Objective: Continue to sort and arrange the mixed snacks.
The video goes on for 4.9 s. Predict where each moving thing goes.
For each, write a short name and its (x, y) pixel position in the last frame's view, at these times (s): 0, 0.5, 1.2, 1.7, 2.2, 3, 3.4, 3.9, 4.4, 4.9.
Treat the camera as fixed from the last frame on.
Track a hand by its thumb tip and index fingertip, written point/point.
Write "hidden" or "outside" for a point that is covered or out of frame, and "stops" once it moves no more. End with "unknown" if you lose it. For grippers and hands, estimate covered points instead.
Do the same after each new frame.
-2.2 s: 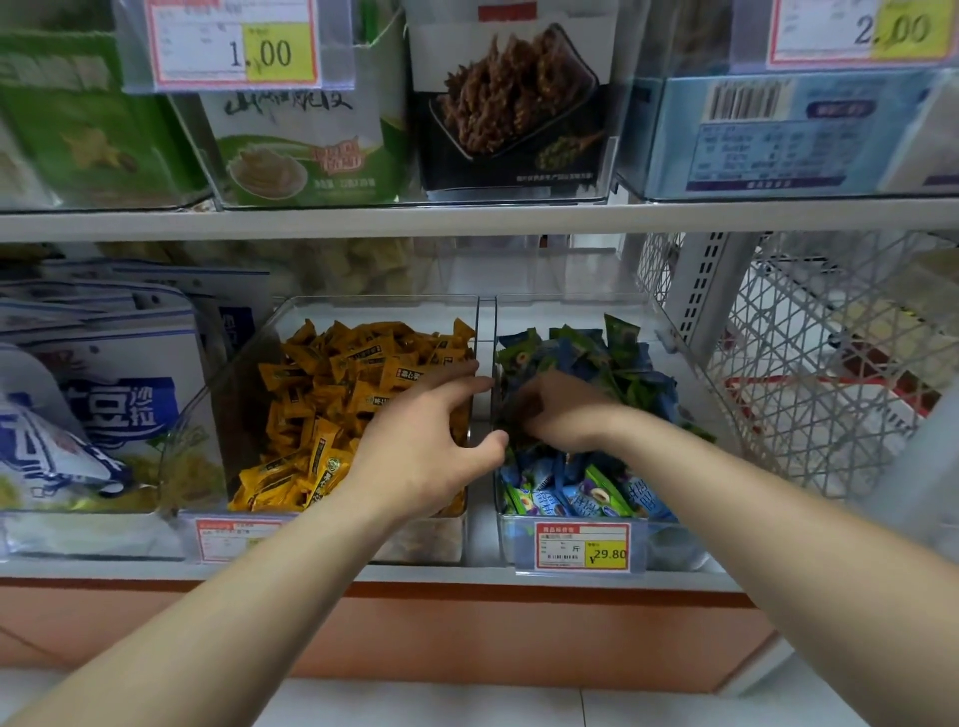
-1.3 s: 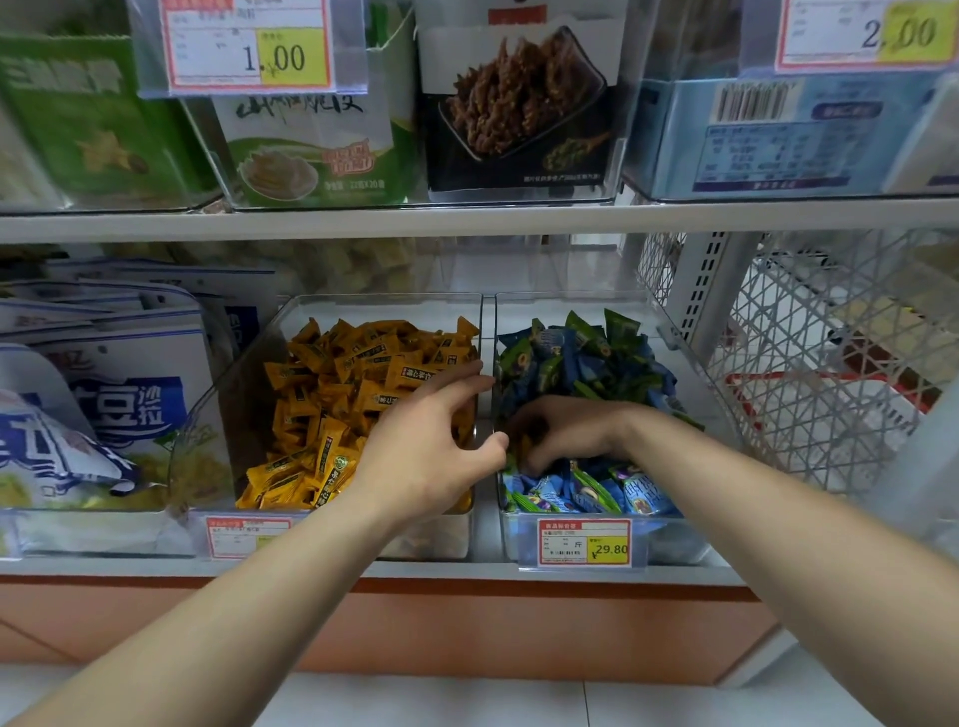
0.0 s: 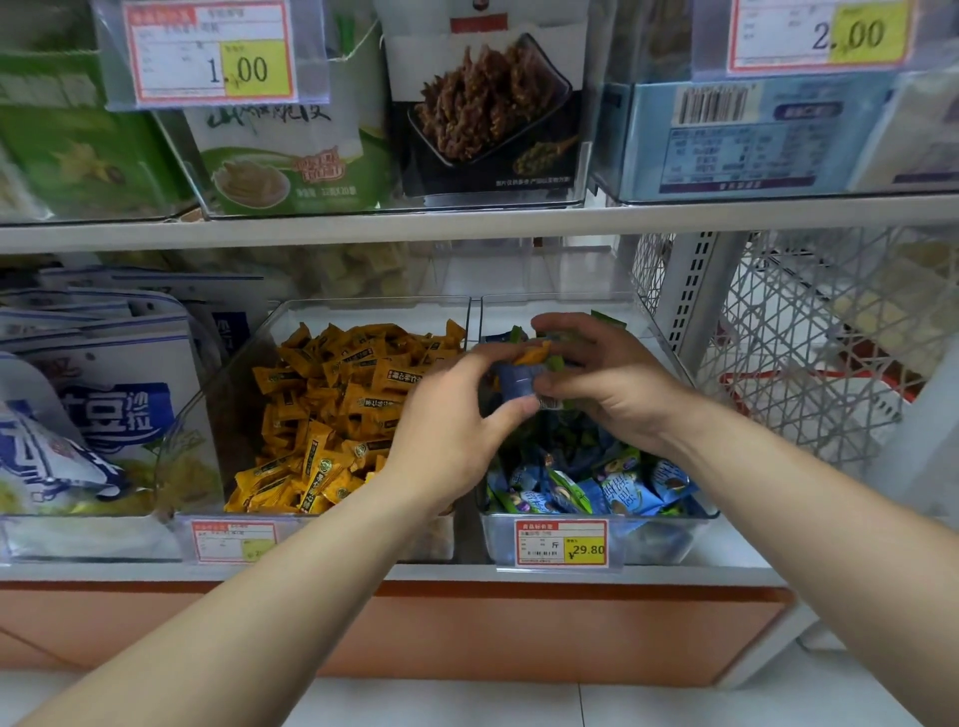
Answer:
small yellow snack packet: (532, 354) (457, 344) hidden hidden hidden hidden hidden hidden hidden hidden
left hand: (535, 395)/(516, 346) (464, 351)/(460, 333) (479, 416)/(463, 363) (483, 421)/(464, 366) (499, 379)/(496, 341) (489, 431)/(466, 368) stops
right hand: (535, 392)/(530, 331) (544, 371)/(539, 331) (501, 488)/(493, 466) (512, 473)/(506, 457) (503, 369)/(493, 354) (498, 510)/(493, 460) (499, 452)/(484, 395) (540, 381)/(551, 297) (491, 411)/(495, 340) (525, 440)/(542, 419)

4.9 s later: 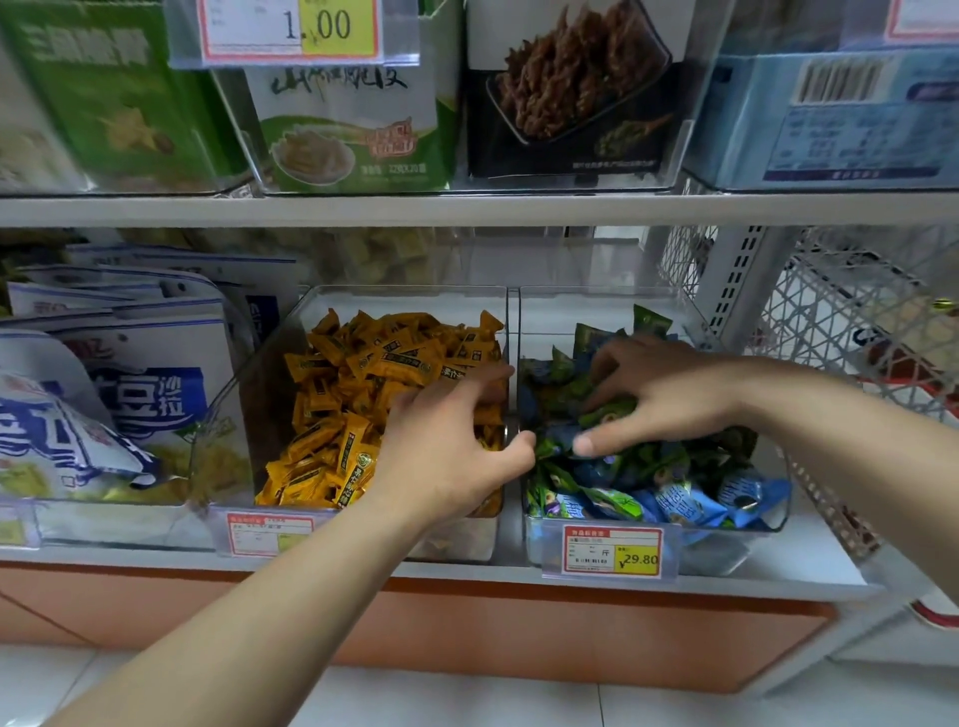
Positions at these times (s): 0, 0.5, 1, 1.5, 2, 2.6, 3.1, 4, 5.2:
left hand: (534, 430)/(513, 362) (534, 430)/(515, 362) (534, 431)/(514, 363) (577, 504)/(551, 468) (596, 434)/(566, 418) (450, 341)/(415, 301) (535, 420)/(512, 366) (540, 420)/(514, 366) (533, 411)/(506, 350)
right hand: (582, 443)/(585, 418) (546, 406)/(566, 404) (537, 402)/(541, 400) (540, 401)/(537, 403) (578, 324)/(582, 321) (576, 329)/(568, 329) (523, 400)/(527, 393) (554, 345)/(559, 316) (625, 344)/(618, 333)

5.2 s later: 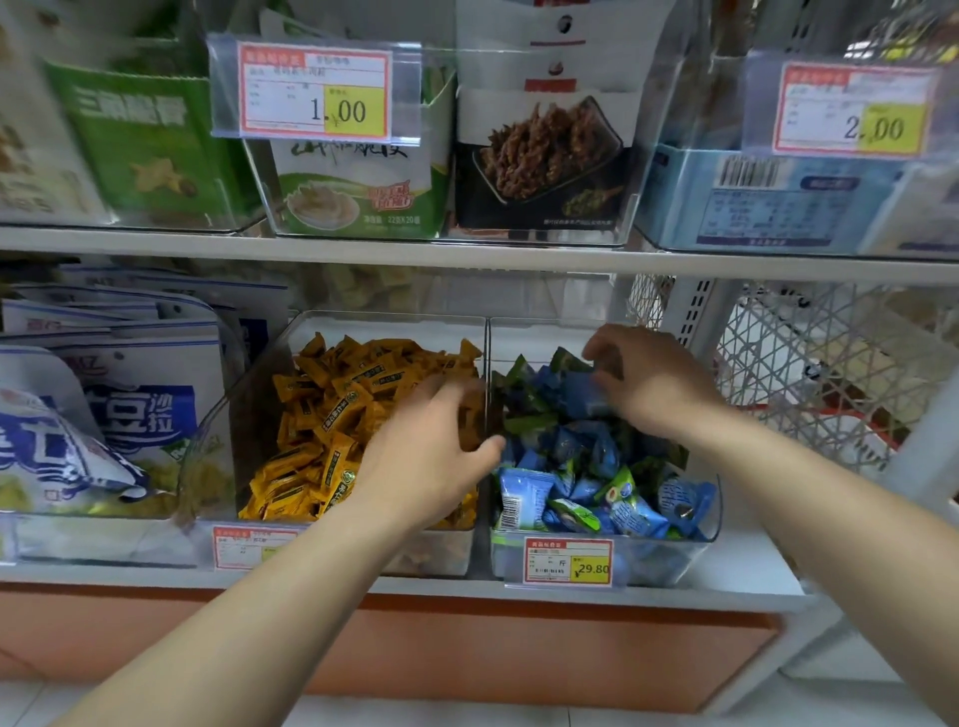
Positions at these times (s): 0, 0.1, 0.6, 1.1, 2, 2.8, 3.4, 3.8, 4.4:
small yellow snack packet: hidden hidden hidden hidden (539, 353) (574, 372) (592, 390) (584, 408) hidden
small yellow snack packet: hidden hidden hidden hidden (532, 409) (536, 386) (539, 367) (543, 399) hidden
left hand: (508, 432)/(484, 376) (502, 432)/(474, 384) (498, 436)/(487, 405) (497, 439)/(486, 409) (504, 439)/(489, 411) (552, 447)/(553, 430) (528, 385)/(540, 355) (564, 403)/(557, 379) (483, 379)/(450, 333)
right hand: (591, 373)/(586, 363) (588, 354)/(581, 346) (509, 411)/(497, 400) (509, 412)/(492, 397) (523, 365)/(525, 378) (562, 379)/(568, 375) (579, 404)/(591, 370) (561, 439)/(596, 374) (582, 402)/(573, 365)

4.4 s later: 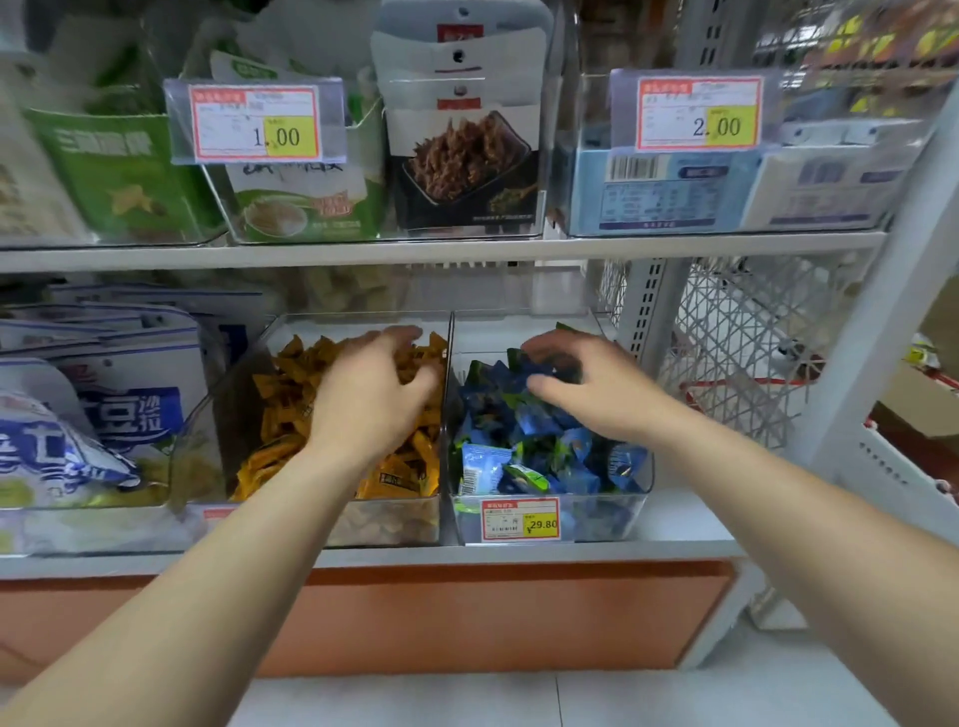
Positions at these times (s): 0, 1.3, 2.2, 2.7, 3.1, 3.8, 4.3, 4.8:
left hand: (437, 363)/(408, 324) (462, 421)/(453, 379) (464, 424)/(452, 379) (489, 372)/(487, 343) (434, 355)/(414, 326) (537, 409)/(526, 388) (610, 415)/(591, 342) (574, 396)/(523, 385)
right hand: (526, 377)/(520, 346) (477, 402)/(466, 414) (484, 413)/(486, 409) (515, 354)/(513, 340) (620, 383)/(627, 360) (621, 389)/(612, 377) (622, 387)/(615, 390) (624, 388)/(615, 364)

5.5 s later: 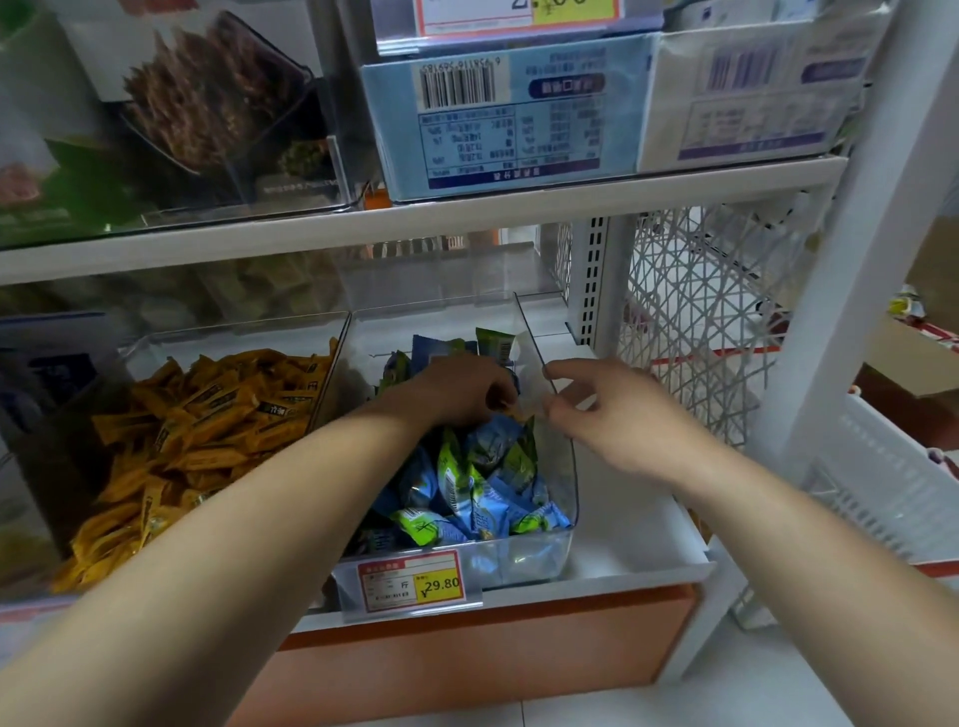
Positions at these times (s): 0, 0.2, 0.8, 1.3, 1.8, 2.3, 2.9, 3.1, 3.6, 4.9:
handful of yellow snack packets: (511, 408) (504, 416) (506, 411) (505, 381) (432, 357) (441, 366) (441, 344) (407, 361) (259, 369) hidden
left hand: (482, 407)/(508, 404) (478, 418)/(496, 414) (481, 418)/(477, 405) (503, 399)/(498, 393) (437, 354)/(440, 346) (442, 345)/(449, 356) (427, 308)/(424, 309) (431, 343)/(399, 315) (283, 378)/(243, 313) (487, 369)/(487, 349)
right hand: (542, 392)/(538, 356) (538, 398)/(538, 360) (543, 406)/(529, 385) (541, 407)/(532, 366) (453, 404)/(452, 293) (449, 408)/(450, 347) (450, 357)/(469, 323) (420, 386)/(433, 355) (432, 403)/(439, 362) (530, 421)/(526, 358)

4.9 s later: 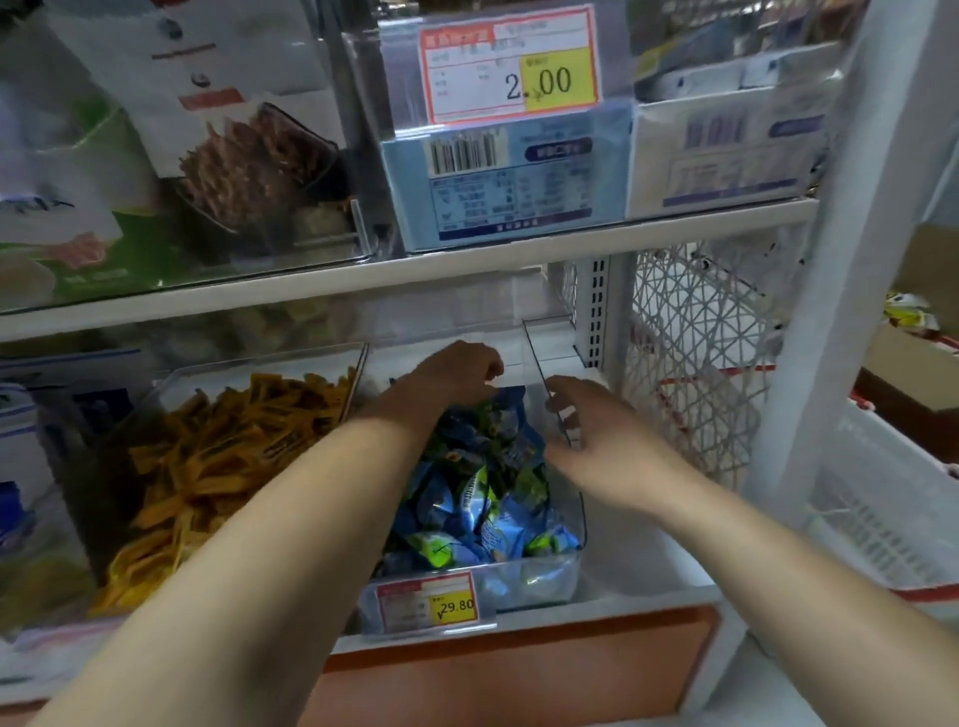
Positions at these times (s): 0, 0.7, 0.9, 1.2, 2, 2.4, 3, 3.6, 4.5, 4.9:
small yellow snack packet: hidden (481, 381) (353, 399) hidden hidden hidden hidden hidden hidden hidden
left hand: (498, 390)/(498, 370) (467, 369)/(457, 368) (349, 401)/(348, 395) (292, 409)/(293, 388) (446, 410)/(471, 412) (552, 472)/(527, 467) (529, 519)/(523, 426) (511, 448)/(516, 412) (503, 441)/(517, 448) (475, 480)/(477, 460)
right hand: (539, 439)/(534, 379) (503, 415)/(493, 356) (460, 430)/(451, 385) (499, 426)/(494, 370) (550, 424)/(546, 381) stops

